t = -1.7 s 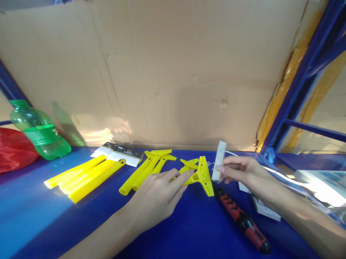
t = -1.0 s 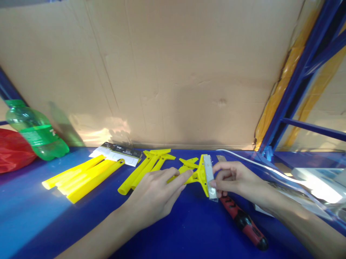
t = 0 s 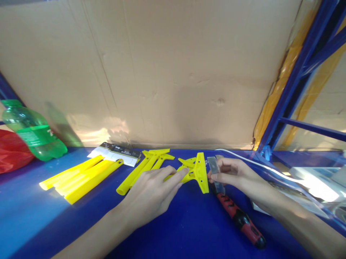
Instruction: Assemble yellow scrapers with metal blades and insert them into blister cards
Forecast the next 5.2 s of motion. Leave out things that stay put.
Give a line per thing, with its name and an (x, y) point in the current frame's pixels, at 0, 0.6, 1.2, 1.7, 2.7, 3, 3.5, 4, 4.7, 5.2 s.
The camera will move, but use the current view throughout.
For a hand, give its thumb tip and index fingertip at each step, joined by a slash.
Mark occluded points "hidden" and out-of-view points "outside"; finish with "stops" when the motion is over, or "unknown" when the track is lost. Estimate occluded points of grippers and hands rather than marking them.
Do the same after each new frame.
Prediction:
yellow scraper handle: (188, 176) (188, 177) (189, 177) (190, 180) (188, 182) (183, 186) stops
metal scraper blade: (216, 175) (212, 173) (209, 174) (209, 179) (210, 180) (209, 183) stops
left hand: (180, 183)/(189, 172) (181, 185)/(191, 172) (181, 185)/(190, 173) (181, 187)/(190, 175) (182, 189)/(193, 179) (178, 189)/(199, 186) (177, 191)/(205, 192) (171, 189)/(205, 192) (178, 192)/(202, 192) (180, 193)/(201, 193)
right hand: (206, 177)/(217, 178) (205, 175)/(216, 180) (204, 177)/(209, 161) (203, 185)/(203, 175) (203, 186)/(208, 183) (201, 189)/(203, 183) (201, 190)/(202, 182) (201, 192)/(201, 181) (198, 189)/(204, 182) (199, 190)/(205, 187)

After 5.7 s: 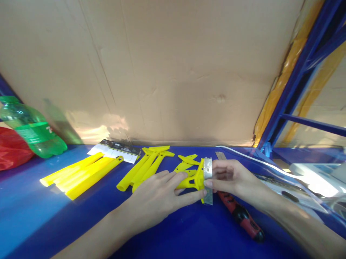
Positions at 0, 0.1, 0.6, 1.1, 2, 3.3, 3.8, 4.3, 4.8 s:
yellow scraper handle: (185, 183) (185, 183) (185, 184) (186, 186) (185, 186) (189, 191) (186, 183) (189, 183) (188, 178)
metal scraper blade: (208, 181) (209, 182) (209, 183) (211, 185) (209, 183) (222, 181) (215, 179) (210, 178) (208, 178)
yellow clamp plate: (191, 172) (191, 172) (191, 172) (191, 172) (191, 172) (189, 162) (206, 174) (200, 178) (200, 178)
left hand: (182, 192)/(204, 191) (182, 192)/(204, 191) (184, 195)/(203, 193) (183, 194)/(205, 195) (171, 193)/(208, 191) (196, 160)/(193, 156) (209, 168)/(201, 169) (203, 169)/(201, 162) (196, 173)/(204, 167)
right hand: (203, 188)/(201, 179) (203, 185)/(200, 178) (202, 186)/(205, 179) (201, 184)/(209, 180) (201, 189)/(204, 186) (212, 184)/(216, 182) (204, 181)/(212, 181) (200, 180)/(204, 170) (201, 182)/(214, 173)

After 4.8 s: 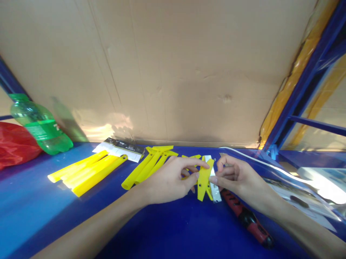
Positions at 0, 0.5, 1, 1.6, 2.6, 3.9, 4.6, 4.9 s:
yellow scraper handle: (194, 178) (187, 178) (189, 179) (190, 181) (200, 172) (188, 170) (187, 177) (188, 178)
metal scraper blade: (214, 180) (211, 180) (214, 179) (217, 180) (222, 176) (207, 173) (210, 180) (211, 181)
yellow clamp plate: (205, 179) (205, 179) (207, 178) (210, 179) (215, 174) (200, 173) (203, 179) (205, 180)
left hand: (201, 174)/(209, 169) (207, 183)/(209, 168) (209, 185)/(202, 161) (206, 188)/(200, 169) (200, 183)/(211, 181) (185, 180)/(196, 175) (184, 186)/(200, 181) (184, 187)/(201, 182)
right hand: (207, 183)/(219, 174) (205, 184)/(211, 181) (203, 181)/(214, 176) (206, 182)/(210, 181) (208, 175)/(214, 179) (216, 169)/(206, 164) (219, 171)/(214, 176) (224, 174)/(222, 175)

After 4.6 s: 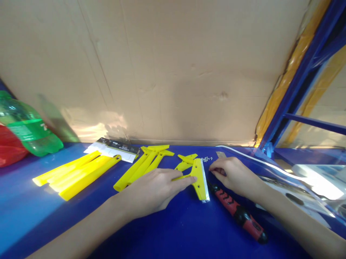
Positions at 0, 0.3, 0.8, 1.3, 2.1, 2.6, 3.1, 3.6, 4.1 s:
yellow scraper handle: (182, 177) (183, 178) (184, 181) (184, 182) (183, 182) stops
metal scraper blade: (205, 180) (206, 180) (207, 182) (208, 183) (208, 182) (210, 187) (211, 185) stops
yellow clamp plate: (199, 179) (200, 180) (201, 182) (202, 183) (202, 182) (203, 183) stops
small metal screw: hidden hidden hidden (212, 170) (212, 170) (203, 170) hidden hidden hidden
left hand: (179, 187)/(195, 181) (179, 188)/(196, 182) (175, 187)/(196, 183) (175, 188)/(196, 185) (178, 186)/(196, 184) (181, 189)/(199, 185) (183, 191)/(199, 185) (185, 192)/(199, 187) (182, 188)/(200, 186)
right hand: (215, 171)/(210, 176) (220, 173)/(218, 174) (219, 174)/(214, 177) (214, 172)/(213, 179) (218, 174)/(215, 174) (205, 167)/(212, 171) (201, 169)/(199, 162) (201, 172)/(198, 162) (200, 169)/(199, 160)

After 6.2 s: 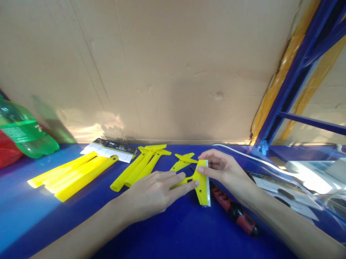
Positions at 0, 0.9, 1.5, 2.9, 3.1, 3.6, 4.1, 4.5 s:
yellow scraper handle: (182, 182) (180, 175) (180, 176) (185, 173) (187, 175) (184, 180) (186, 182) (183, 180)
metal scraper blade: (209, 183) (200, 178) (199, 178) (205, 176) (209, 177) (213, 181) (215, 182) (212, 178)
yellow clamp plate: (202, 183) (193, 177) (193, 177) (199, 175) (202, 176) (207, 179) (208, 181) (204, 177)
small metal screw: hidden (190, 166) (189, 165) (194, 163) (198, 164) (203, 166) hidden hidden
small metal screw: hidden (205, 169) (207, 169) (199, 182) (202, 184) (206, 187) hidden hidden
left hand: (179, 187)/(196, 185) (175, 185)/(189, 179) (178, 187)/(190, 181) (183, 185)/(195, 179) (186, 186)/(198, 180) (180, 186)/(202, 183) (171, 187)/(204, 192) (174, 188)/(204, 187)
right hand: (196, 168)/(199, 161) (206, 167)/(205, 172) (208, 167)/(209, 174) (204, 164)/(201, 159) (196, 171)/(199, 171) (196, 173)/(208, 178) (198, 174)/(210, 178) (205, 161)/(206, 173)

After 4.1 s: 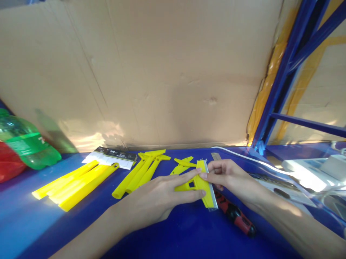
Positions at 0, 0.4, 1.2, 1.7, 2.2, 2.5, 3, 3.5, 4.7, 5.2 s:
yellow scraper handle: (184, 187) (181, 185) (182, 186) (183, 185) (178, 184) (177, 183) (166, 199) (165, 201) (163, 206) (164, 205)
metal scraper blade: (211, 185) (209, 182) (210, 182) (210, 182) (202, 172) (203, 172) (187, 161) (188, 160) (192, 159) (192, 159)
yellow clamp plate: (205, 184) (202, 181) (203, 182) (204, 181) (196, 173) (196, 173) hidden hidden hidden hidden
left hand: (171, 193)/(202, 196) (173, 193)/(202, 191) (171, 195)/(206, 192) (176, 194)/(202, 190) (172, 186)/(193, 185) (175, 187)/(194, 184) (181, 176)/(180, 166) (180, 176)/(180, 166) (183, 180)/(184, 169) (181, 182)/(183, 169)
right hand: (195, 178)/(207, 181) (201, 165)/(203, 177) (196, 175)/(200, 178) (197, 167)/(200, 178) (198, 169)/(200, 176) (211, 162)/(209, 167) (214, 179)/(209, 183) (208, 174)/(203, 176) (197, 176)/(197, 180) (198, 177)/(200, 181)

